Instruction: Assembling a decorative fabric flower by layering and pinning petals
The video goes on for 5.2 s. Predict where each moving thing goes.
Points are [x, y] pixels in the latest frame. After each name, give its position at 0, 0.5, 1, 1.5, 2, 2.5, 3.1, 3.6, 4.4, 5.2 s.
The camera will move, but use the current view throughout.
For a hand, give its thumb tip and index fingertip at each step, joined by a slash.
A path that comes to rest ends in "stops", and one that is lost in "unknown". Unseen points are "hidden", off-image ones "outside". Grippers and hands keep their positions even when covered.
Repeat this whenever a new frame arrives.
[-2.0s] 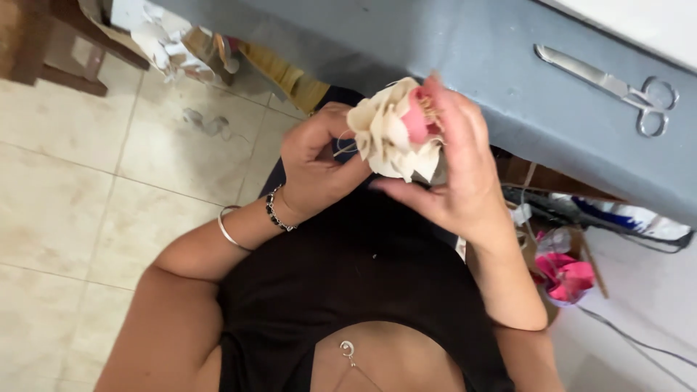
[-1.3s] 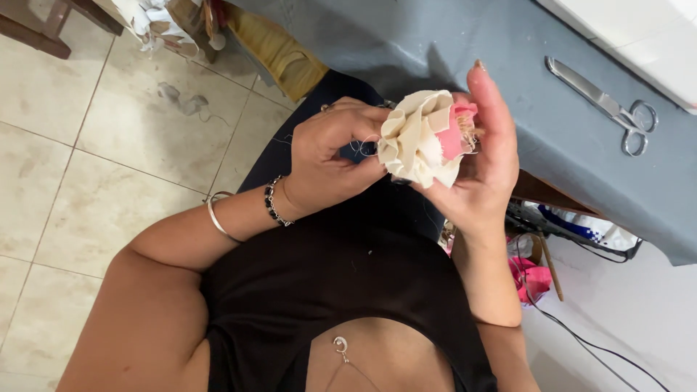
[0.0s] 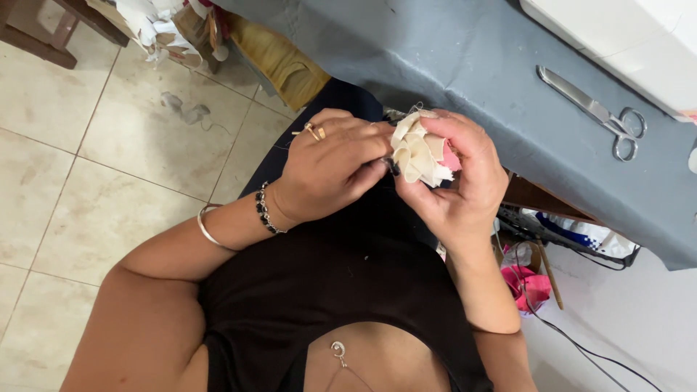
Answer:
cream and pink fabric flower on a wooden stick: [423, 150] [410, 154] [400, 152] [373, 146] [360, 140] [362, 144] [365, 147] [368, 150] [388, 123] [401, 111]
left hand: [387, 152]/[384, 149] [379, 171]/[378, 136] [373, 167]/[362, 135] [365, 154]/[335, 133] [363, 160]/[335, 129] [362, 160]/[331, 136] [357, 159]/[321, 140] [352, 151]/[314, 141] [370, 150]/[357, 126] [376, 136]/[359, 125]
right hand: [405, 155]/[426, 122] [397, 169]/[408, 134] [438, 222]/[487, 114] [430, 177]/[432, 161] [419, 171]/[423, 164] [409, 158]/[411, 152] [434, 152]/[429, 143] [432, 153]/[413, 136] [421, 174]/[432, 126] [409, 160]/[412, 162]

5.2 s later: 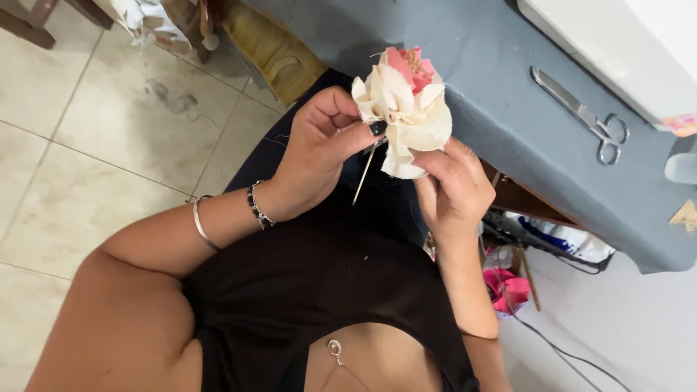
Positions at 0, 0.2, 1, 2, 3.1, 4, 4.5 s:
cream and pink fabric flower on a wooden stick: [404, 105] [408, 103] [421, 117] [380, 147] [366, 166] [401, 167] [418, 104]
left hand: [377, 128]/[361, 117] [379, 128]/[362, 117] [388, 163]/[379, 137] [359, 145]/[339, 126] [342, 147]/[314, 143] [388, 184]/[357, 169] [402, 133]/[397, 113]
right hand: [409, 155]/[412, 157] [401, 156]/[408, 154] [410, 145]/[440, 148] [413, 199]/[464, 147] [405, 179]/[410, 185] [409, 169]/[415, 168] [422, 152]/[438, 138]

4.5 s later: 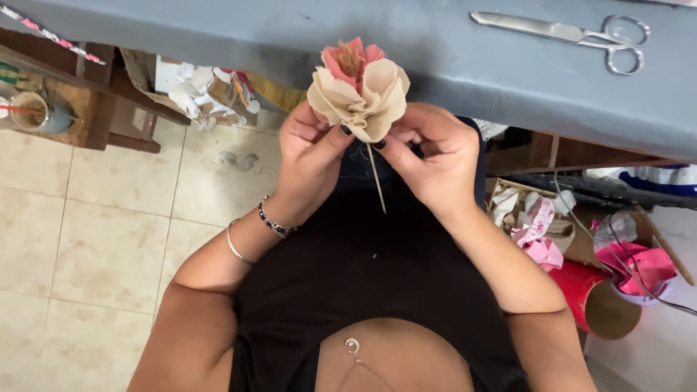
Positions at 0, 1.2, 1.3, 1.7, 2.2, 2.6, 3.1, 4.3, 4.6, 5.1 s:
cream and pink fabric flower on a wooden stick: [357, 93] [395, 42] [401, 33] [418, 23] [385, 165] [379, 164] [382, 122] outside outside outside
left hand: [352, 123]/[346, 107] [383, 87]/[357, 88] [387, 81]/[361, 83] [394, 78]/[369, 74] [367, 178]/[349, 157] [354, 183]/[342, 158] [361, 147]/[340, 134] [382, 32]/[354, 29] outside [439, 11]/[420, 12]
right hand: [377, 133]/[388, 115] [401, 79]/[412, 63] [400, 75]/[416, 52] [408, 68]/[423, 41] [397, 180]/[431, 81] [389, 179]/[414, 98] [399, 151]/[438, 68] [398, 107]/[422, 31] [477, 89]/[474, 81] [499, 90]/[477, 74]

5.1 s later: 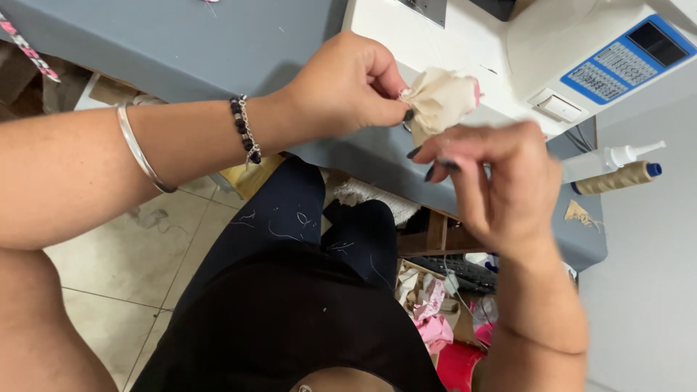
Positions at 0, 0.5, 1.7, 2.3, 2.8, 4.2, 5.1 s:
cream and pink fabric flower on a wooden stick: [439, 102] [446, 169] [471, 104] [437, 181] [447, 121] [387, 139] [395, 186]
left hand: [406, 110]/[396, 108] [405, 153]/[395, 159] [426, 113]/[430, 99] [399, 154]/[403, 159] [411, 124]/[405, 117] [362, 155]/[354, 149] [360, 171]/[372, 170]
right hand: [457, 149]/[438, 143] [459, 56]/[458, 67] [452, 158]/[445, 161] [439, 115]/[445, 115] [417, 148]/[416, 129] [377, 184]/[381, 180] [395, 148]/[408, 160]

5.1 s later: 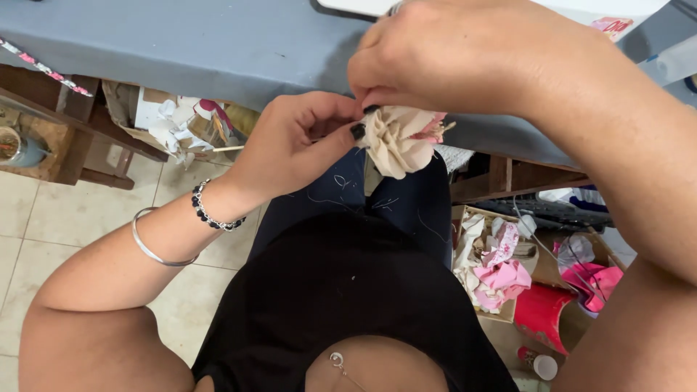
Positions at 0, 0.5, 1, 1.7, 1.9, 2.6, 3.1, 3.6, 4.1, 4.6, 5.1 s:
cream and pink fabric flower on a wooden stick: [401, 137] [384, 117] [355, 82] [363, 62] [390, 68] [382, 65] [381, 66] [381, 75] [387, 87] [358, 114] [338, 137]
left hand: [355, 129]/[371, 123] [341, 123]/[360, 129] [333, 123]/[343, 124] [342, 102]/[347, 84] [366, 110]/[366, 88] [363, 113]/[371, 92] [359, 120]/[359, 100] [363, 136]/[362, 106] [361, 135]/[360, 117] [342, 149]/[346, 121] [332, 164]/[344, 134]
right hand: [394, 91]/[414, 102] [383, 87]/[386, 100] [382, 96]/[368, 89] [426, 169]/[429, 145] [378, 136]/[409, 118] [407, 93]/[407, 96] [371, 95]/[384, 95] [373, 125]/[386, 102] [379, 160]/[410, 99] [370, 161]/[387, 154] [366, 173]/[379, 155]

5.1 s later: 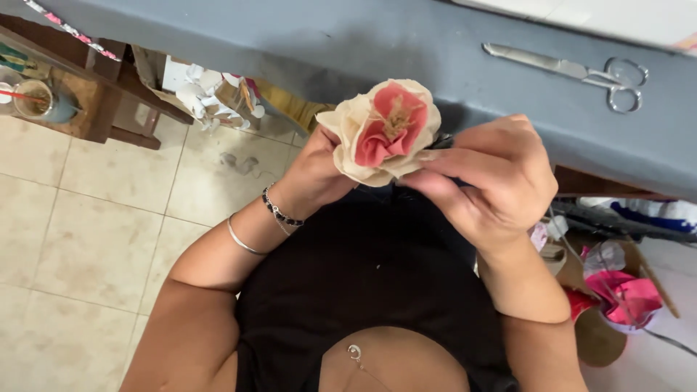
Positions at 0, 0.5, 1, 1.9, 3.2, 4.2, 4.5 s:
cream and pink fabric flower on a wooden stick: [381, 131] [348, 156] [385, 235] [384, 208] [385, 208] [381, 165] [395, 177]
left hand: [370, 158]/[386, 124] [379, 134]/[382, 147] [360, 215]/[380, 198] [359, 192]/[380, 181] [366, 198]/[387, 181] [362, 173]/[380, 156] [374, 178]/[389, 169]
right hand: [411, 178]/[429, 158] [420, 180]/[437, 155] [410, 201]/[404, 194] [411, 190]/[400, 169] [386, 199]/[379, 178] [408, 135]/[390, 141] [388, 159]/[386, 170]

